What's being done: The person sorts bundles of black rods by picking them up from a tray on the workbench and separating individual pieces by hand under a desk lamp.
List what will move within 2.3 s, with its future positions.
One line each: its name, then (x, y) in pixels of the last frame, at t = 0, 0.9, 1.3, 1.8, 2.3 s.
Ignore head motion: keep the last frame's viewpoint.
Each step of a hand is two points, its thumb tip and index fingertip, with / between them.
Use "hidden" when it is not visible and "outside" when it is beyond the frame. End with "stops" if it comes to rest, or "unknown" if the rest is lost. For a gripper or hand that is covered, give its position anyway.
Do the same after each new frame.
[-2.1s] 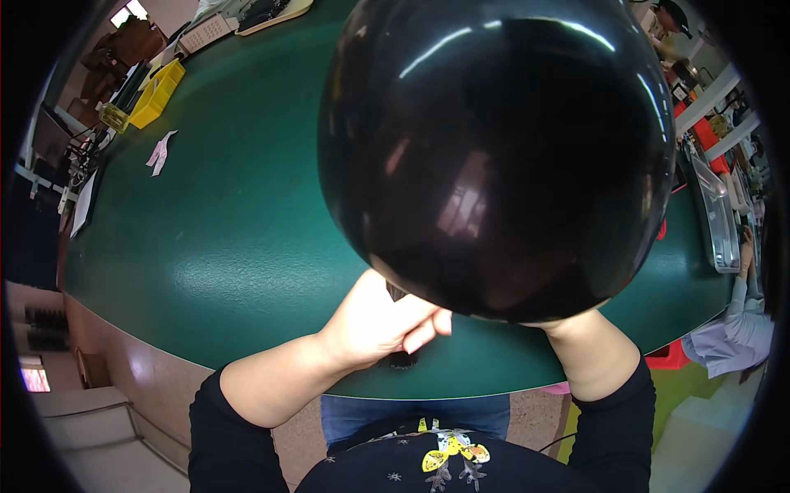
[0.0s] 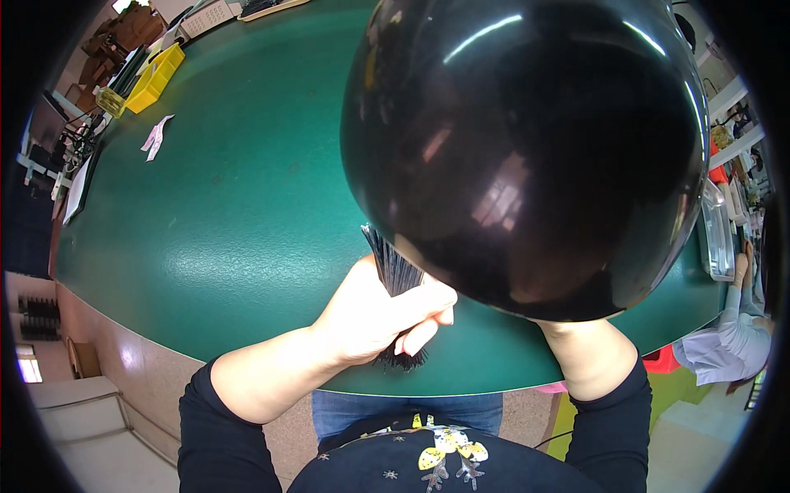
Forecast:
large glossy black balloon: (525, 143) (524, 145) (529, 146) (522, 145) (539, 133)
left hand: (447, 284)/(444, 313) (435, 276)/(433, 312) (439, 281)/(434, 322) (438, 279)/(432, 319) (442, 270)/(438, 286)
right hand: (495, 318)/(473, 227) (481, 295)/(482, 214) (483, 304)/(480, 221) (476, 312)/(474, 227) (577, 182)/(567, 155)

